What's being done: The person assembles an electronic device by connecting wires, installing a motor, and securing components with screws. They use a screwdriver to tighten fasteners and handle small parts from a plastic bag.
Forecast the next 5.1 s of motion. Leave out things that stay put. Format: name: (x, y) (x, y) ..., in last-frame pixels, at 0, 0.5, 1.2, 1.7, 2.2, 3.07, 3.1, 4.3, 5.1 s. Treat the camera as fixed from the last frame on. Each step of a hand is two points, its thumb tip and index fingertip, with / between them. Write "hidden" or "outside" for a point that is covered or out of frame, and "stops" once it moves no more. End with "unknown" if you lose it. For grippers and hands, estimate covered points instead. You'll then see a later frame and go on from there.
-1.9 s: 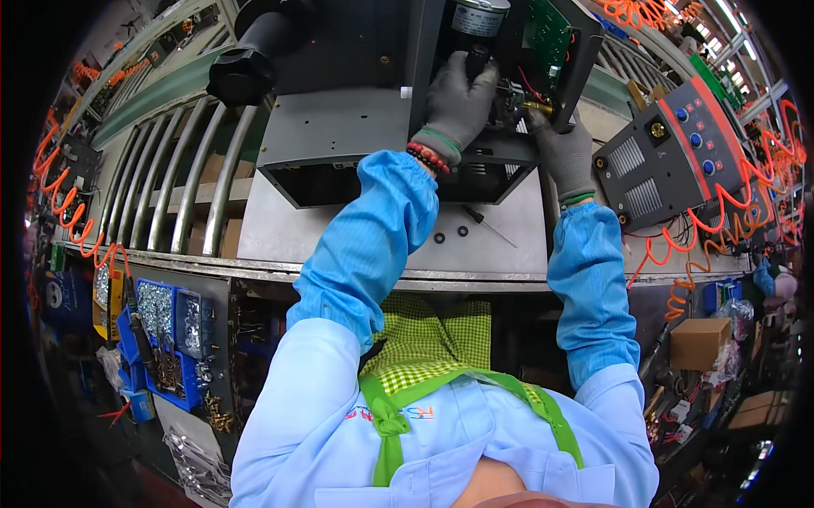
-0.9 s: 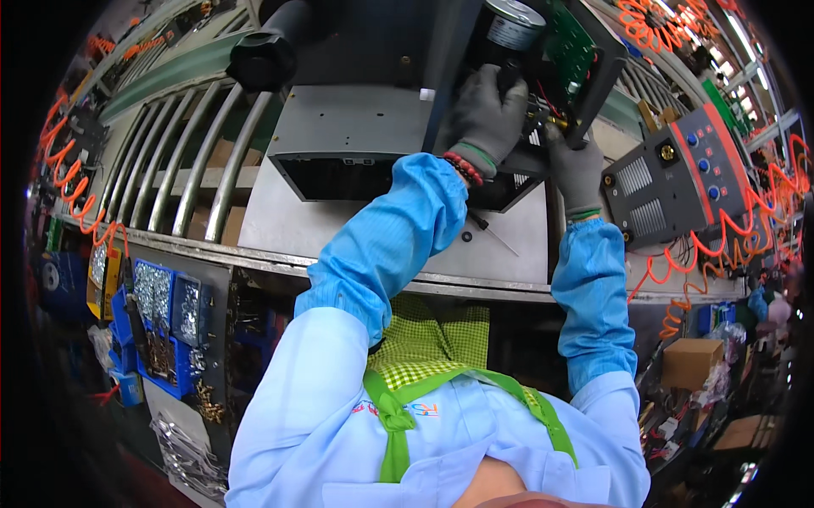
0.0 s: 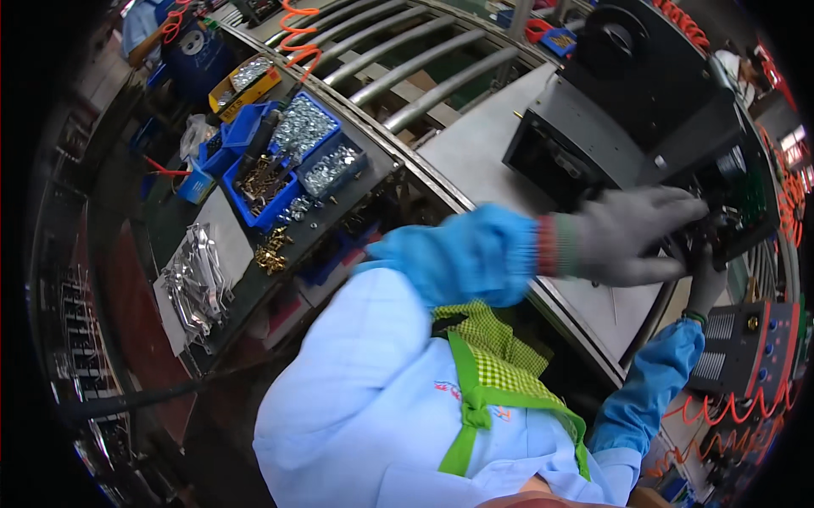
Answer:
wire feed motor assembly: (722, 197) (722, 197) (722, 197) (722, 197) (707, 177) (705, 173) (705, 173) (703, 173) (706, 179)
left hand: (665, 250)/(679, 183) (252, 129)/(248, 128) (247, 120)/(246, 119) (562, 122)/(574, 115) (690, 217)/(690, 203) (690, 211)/(692, 202) (690, 210)/(692, 202) (689, 212)/(695, 207) (692, 219)/(698, 212)
right hand: (708, 244)/(711, 241) (710, 261)/(709, 258) (706, 256)/(708, 258) (693, 232)/(710, 230) (693, 229)/(710, 229) (681, 244)/(676, 232) (683, 241)/(678, 229) (693, 219)/(685, 207) (698, 227)/(687, 214)

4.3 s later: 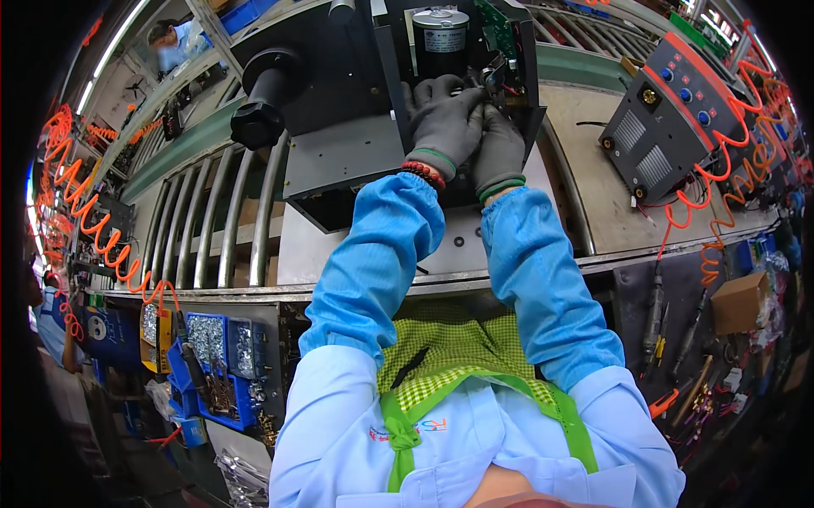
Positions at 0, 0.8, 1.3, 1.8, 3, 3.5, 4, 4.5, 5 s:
left hand: (479, 108)/(482, 97) (489, 109)/(491, 95) (490, 111)/(496, 97) (491, 109)/(494, 94) (491, 114)/(498, 97) (490, 113)/(497, 95) (490, 110)/(492, 91) (480, 121)/(446, 97) (474, 107)/(457, 83)
right hand: (491, 106)/(477, 106) (504, 106)/(487, 107) (506, 104)/(492, 111) (505, 105)/(494, 111) (507, 107)/(490, 108) (508, 104)/(494, 110) (501, 108)/(487, 108) stops

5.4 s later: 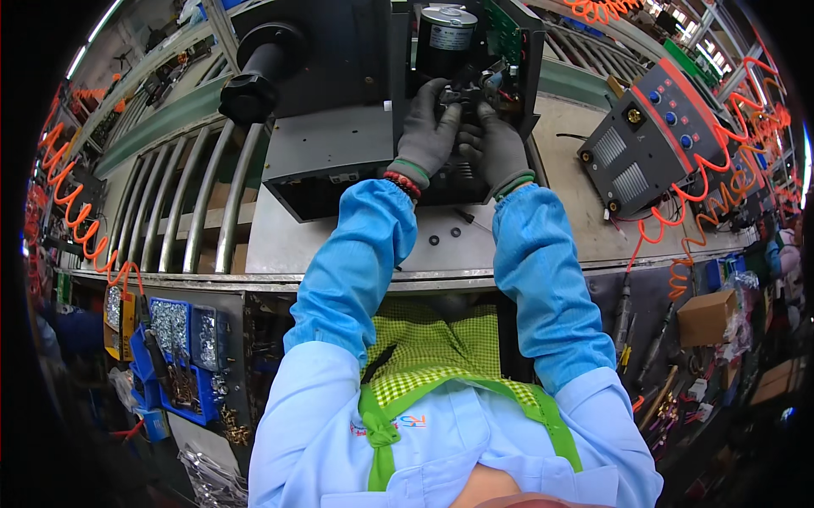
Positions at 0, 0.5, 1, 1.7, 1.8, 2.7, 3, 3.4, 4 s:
wire feed motor assembly: (453, 70) (435, 72) (427, 73) stops
thin metal rod with black end: (474, 222) (474, 222) (474, 222) (474, 222) (474, 222) (474, 222) (474, 222) (453, 230) (429, 239)
left hand: (455, 108)/(442, 82) (432, 107)/(417, 83) (429, 102)/(408, 83) (442, 121)/(403, 76) (444, 125)/(405, 79) (431, 140)/(396, 81) (405, 204)/(390, 163) (411, 152)/(393, 113) (424, 128)/(387, 84)
right hand: (483, 111)/(471, 112) (478, 136)/(506, 111) (485, 124)/(497, 96) (484, 126)/(504, 97) (484, 126)/(504, 98) (479, 129)/(494, 102) (476, 202)/(484, 184) (444, 204)/(448, 190) (435, 145)/(430, 125)

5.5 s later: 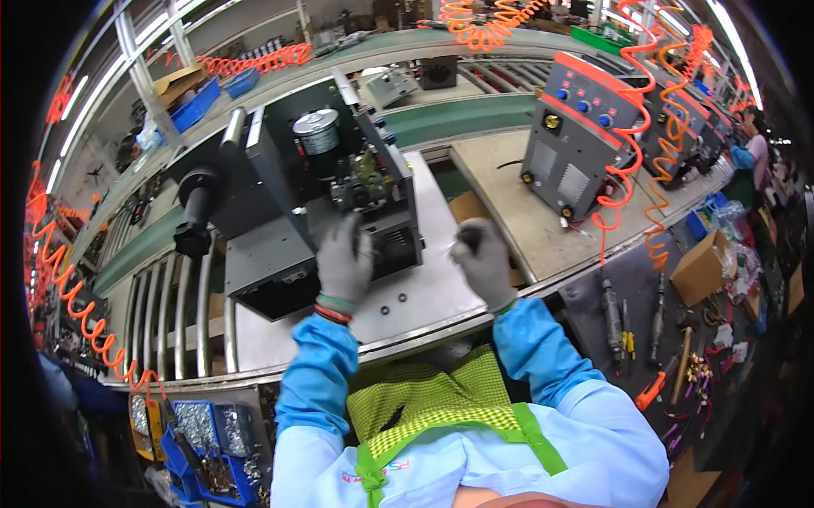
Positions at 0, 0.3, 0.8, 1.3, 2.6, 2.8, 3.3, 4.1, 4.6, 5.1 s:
thin metal rod with black end: (466, 239) (404, 254) (355, 227) (336, 209) (289, 217) (290, 216) (292, 216) (300, 213) stops
black ring washer: (384, 310) (384, 310) (384, 310) (384, 310) hidden hidden hidden (383, 310) (349, 257) hidden
black ring washer: (402, 297) (402, 297) (402, 297) (402, 297) (402, 297) (402, 297) (402, 297) (404, 295) (378, 207) hidden
left hand: (366, 236)/(357, 219) (370, 243)/(390, 239) (334, 213)/(342, 216) (316, 206)/(319, 202) (303, 208)/(318, 197) (311, 203)/(322, 193) (333, 203)/(338, 194) (388, 309)/(383, 302) (358, 263)/(358, 247) (355, 220)/(352, 210)
right hand: (453, 248)/(455, 231) (411, 261)/(417, 244) (385, 240)/(380, 218) (370, 214)/(362, 198) (351, 193)/(335, 178) (353, 195)/(336, 178) (348, 194)/(332, 180) (408, 299)/(405, 289) (384, 223)/(384, 215) (385, 211)/(387, 205)

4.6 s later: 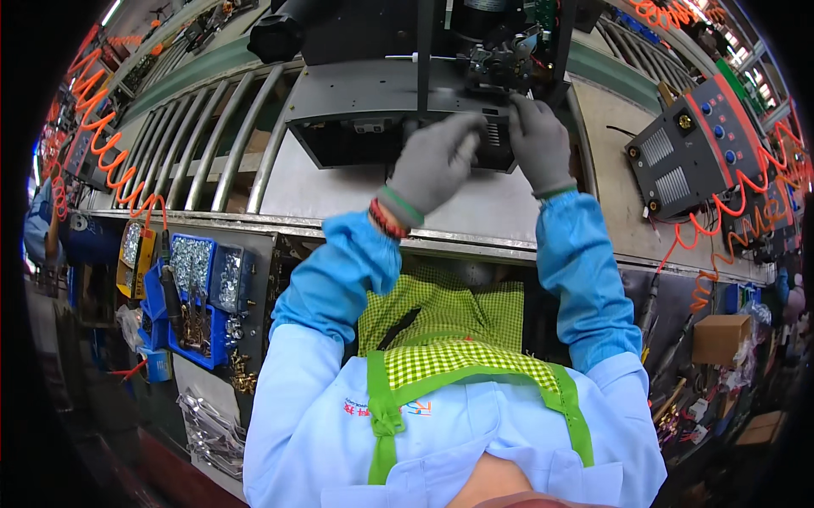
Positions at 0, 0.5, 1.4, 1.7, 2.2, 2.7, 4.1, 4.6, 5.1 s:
left hand: (475, 139)/(482, 123) (477, 96)/(477, 86) (443, 161)/(442, 134) (215, 320)/(213, 313) (221, 327)/(215, 309) (227, 324)/(218, 307) (198, 283)/(200, 276) (253, 214)/(242, 200) (196, 249)/(192, 250)
right hand: (512, 115)/(514, 107) (511, 104)/(513, 100) (510, 116)/(516, 93) (353, 233)/(340, 214) (249, 287)/(239, 280) (243, 282)/(236, 278) (216, 253)/(215, 269) (263, 215)/(258, 227) (441, 211)/(449, 236)

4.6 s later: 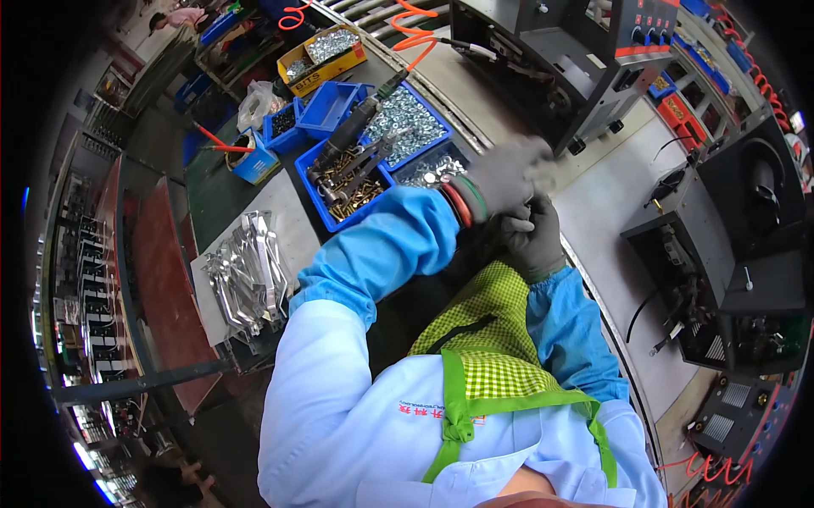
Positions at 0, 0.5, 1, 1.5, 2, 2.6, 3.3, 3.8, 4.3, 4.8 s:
open dark gray welder chassis: (734, 273) (734, 273) (734, 273) (734, 273) (751, 307) stops
left hand: (535, 174)/(532, 147) (401, 107)/(394, 103) (380, 93)/(379, 92) (580, 155)/(583, 145) (712, 228)/(715, 218) (712, 334)/(720, 333) (653, 379)/(665, 368) (732, 344)/(753, 334) (732, 345)/(751, 338) (737, 345)/(754, 341)
right hand: (538, 184)/(524, 187) (640, 337)/(625, 356) (654, 368)/(654, 365) (655, 362)/(664, 356) (708, 375)/(716, 367) (695, 383)/(703, 380) (661, 370)/(665, 361) (697, 347)/(698, 346) (699, 339)/(703, 336) (698, 335)/(703, 335)

